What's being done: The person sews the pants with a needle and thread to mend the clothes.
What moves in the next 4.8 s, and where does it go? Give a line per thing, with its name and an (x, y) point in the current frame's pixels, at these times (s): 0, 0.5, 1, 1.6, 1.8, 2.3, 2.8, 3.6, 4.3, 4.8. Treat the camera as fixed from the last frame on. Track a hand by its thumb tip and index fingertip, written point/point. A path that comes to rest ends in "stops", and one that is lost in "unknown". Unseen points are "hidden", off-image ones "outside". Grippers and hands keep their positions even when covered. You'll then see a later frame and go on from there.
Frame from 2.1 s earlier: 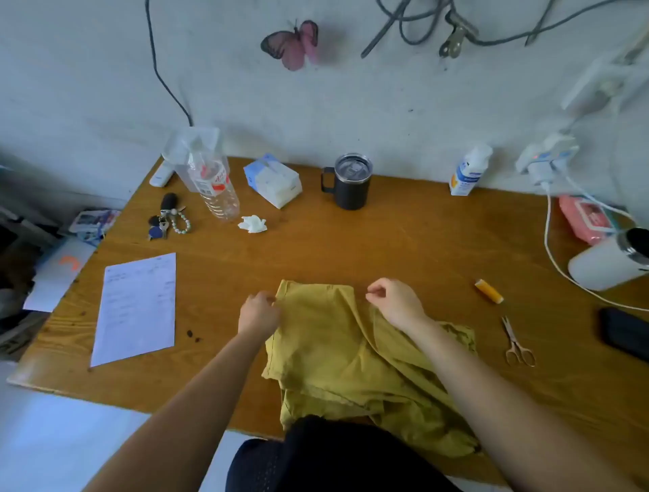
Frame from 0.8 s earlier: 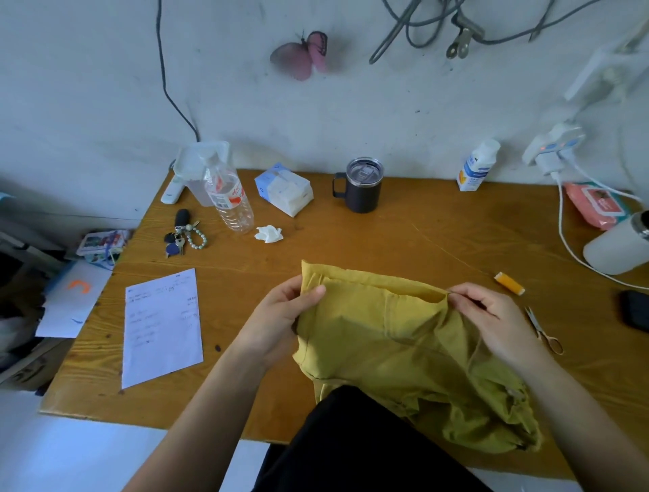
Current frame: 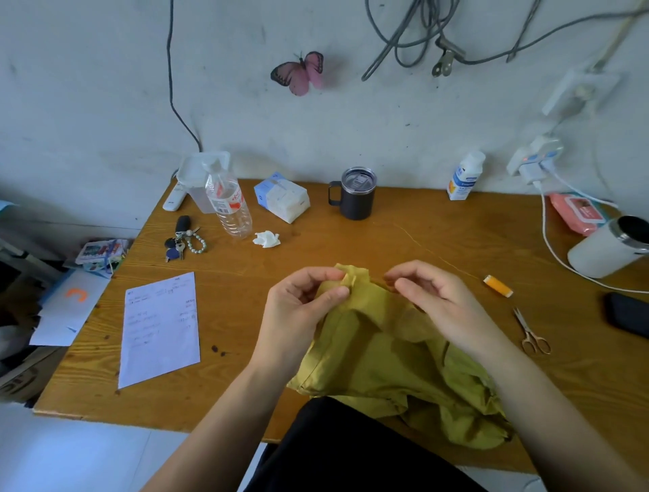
mustard yellow pants: (396, 355) (386, 360) (389, 355) (395, 347) (396, 345) (392, 332) (376, 333) (383, 330) stops
left hand: (347, 291)/(348, 277) (345, 283)/(353, 270) (348, 281)/(348, 260) (351, 264)/(373, 257) (350, 259)/(373, 254) (308, 261)/(317, 254) (300, 260)/(297, 253) (235, 251)/(251, 257) (308, 265)/(302, 272) (312, 260)/(323, 273)
right hand: (397, 280)/(381, 278) (358, 277)/(364, 267) (360, 278)/(355, 269) (357, 258)/(357, 253) (354, 258)/(364, 248) (406, 297)/(402, 264) (391, 266)/(376, 253) (433, 280)/(422, 271) (425, 263)/(424, 278) (420, 269)/(410, 271)

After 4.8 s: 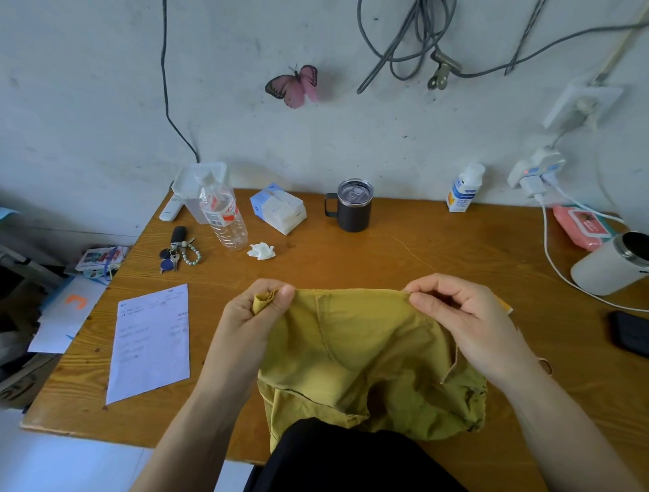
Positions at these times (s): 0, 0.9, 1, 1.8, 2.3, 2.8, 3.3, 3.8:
mustard yellow pants: (367, 363) (371, 379) (369, 378) (373, 377) (356, 368) (352, 374) (434, 373) (467, 361)
left hand: (292, 286)/(304, 299) (358, 316)/(365, 311) (351, 312)/(356, 311) (385, 313)/(390, 312) (369, 322)/(374, 322) (380, 321)/(378, 325) (466, 320)/(470, 326) (494, 318)/(502, 327)
right hand: (406, 296)/(395, 298) (387, 330)/(379, 319) (391, 341)/(387, 317) (380, 307)/(373, 313) (400, 323)/(390, 315) (387, 318)/(385, 319) (479, 319)/(474, 320) (513, 312)/(500, 318)

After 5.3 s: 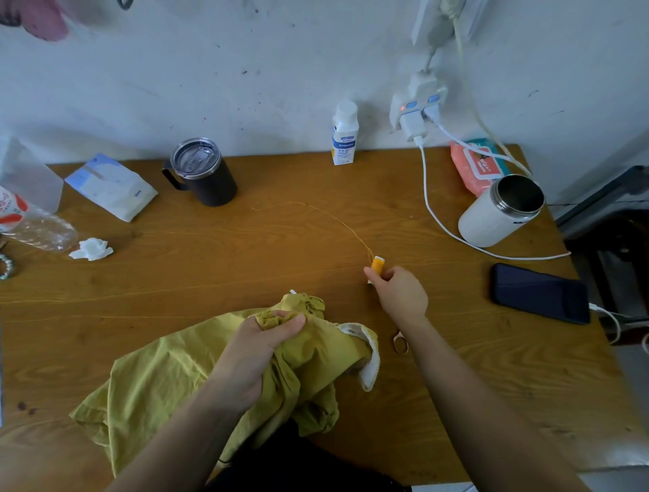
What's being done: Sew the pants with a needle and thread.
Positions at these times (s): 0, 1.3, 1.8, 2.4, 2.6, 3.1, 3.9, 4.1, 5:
mustard yellow pants: (274, 373) (268, 381) (271, 382) (271, 382) (271, 382) (268, 387) (240, 345) (240, 344) (184, 420)
spool of orange-yellow thread: (376, 268) (348, 298) (344, 294) (347, 290) (349, 292) (314, 299) hidden hidden (252, 303)
sewing needle with yellow thread: hidden hidden hidden hidden hidden (332, 296) (459, 260) (440, 267) (240, 332)
left hand: (307, 322)/(312, 326) (303, 315)/(311, 324) (308, 316)/(316, 325) (310, 318)/(317, 325) (309, 317)/(316, 324) (311, 313)/(317, 315) (327, 293)/(328, 293) (332, 291)/(327, 282) (205, 333)/(210, 342)
right hand: (368, 267)/(384, 276) (352, 308)/(355, 293) (359, 293)/(357, 287) (367, 287)/(363, 288) (366, 287)/(365, 289) (338, 291)/(334, 291) (463, 268)/(457, 259) (443, 276)/(436, 266) (238, 335)/(236, 341)

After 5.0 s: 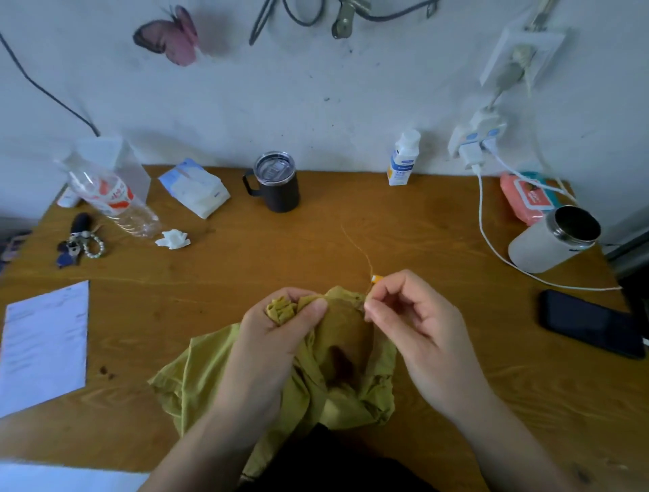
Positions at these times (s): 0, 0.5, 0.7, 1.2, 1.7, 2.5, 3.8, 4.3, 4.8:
mustard yellow pants: (312, 370) (220, 410) (192, 413) (160, 413) (199, 409) (158, 430) (179, 424) (193, 415) (194, 412)
sewing needle with yellow thread: (365, 301) (281, 328) (257, 331) hidden hidden (247, 333) (253, 334) (261, 321) hidden
left hand: (327, 303)/(335, 309) (242, 335)/(252, 330) (222, 338)/(234, 334) (192, 340)/(211, 334) (211, 340)/(233, 330) (219, 334)/(240, 335) (242, 353)/(253, 342) (244, 348)/(267, 331) (253, 337)/(274, 330)
right hand: (364, 303)/(362, 309) (290, 330)/(279, 340) (265, 337)/(256, 344) (237, 341)/(217, 286) (242, 325)/(240, 335) (257, 333)/(243, 359) (255, 334)/(257, 322) (264, 319)/(267, 320) (249, 309)/(255, 305)

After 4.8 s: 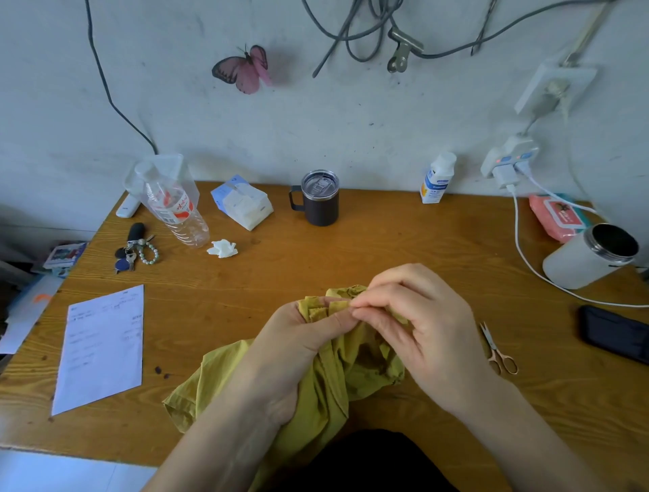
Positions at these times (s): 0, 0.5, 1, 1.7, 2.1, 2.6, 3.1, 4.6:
mustard yellow pants: (316, 383) (314, 377) (315, 370) (309, 361) (301, 364) (290, 356) (283, 357) (285, 350)
sewing needle with yellow thread: hidden hidden hidden (377, 254) (405, 244) (444, 257) (490, 272) (471, 261)
left hand: (365, 320)/(378, 316) (350, 307)/(362, 311) (346, 298)/(359, 301) (323, 301)/(337, 305) (303, 298)/(313, 299) (257, 285)/(259, 285) (243, 283)/(245, 284) (259, 279)/(267, 281)
right hand: (358, 297)/(356, 295) (349, 286)/(343, 292) (352, 286)/(345, 289) (370, 262)/(357, 277) (396, 254)/(391, 262) (438, 262)/(436, 264) (489, 276)/(485, 273) (470, 265)/(459, 265)

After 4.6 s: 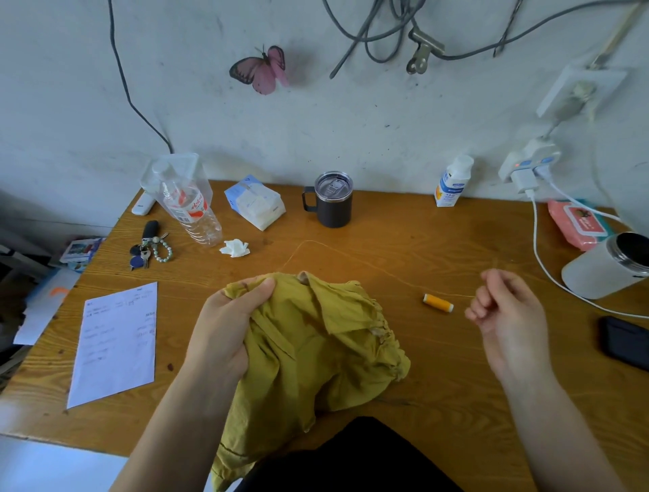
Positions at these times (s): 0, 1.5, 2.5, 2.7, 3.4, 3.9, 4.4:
mustard yellow pants: (299, 355) (323, 375) (318, 375) (316, 376) (321, 382) (319, 378) (321, 377)
sewing needle with yellow thread: (492, 269) hidden (365, 317) (368, 315) (369, 316) (353, 310) hidden
left hand: (275, 282)/(283, 284) (339, 306)/(352, 309) (357, 319)/(359, 322) (357, 329)/(367, 326) (372, 337)/(379, 331) (366, 326)/(371, 323) (358, 318)/(366, 322)
right hand: (490, 274)/(479, 273) (352, 316)/(340, 318) (366, 318)/(369, 336) (368, 324)/(370, 332) (368, 319)/(374, 323) (356, 309)/(352, 300) (357, 300)/(353, 301)

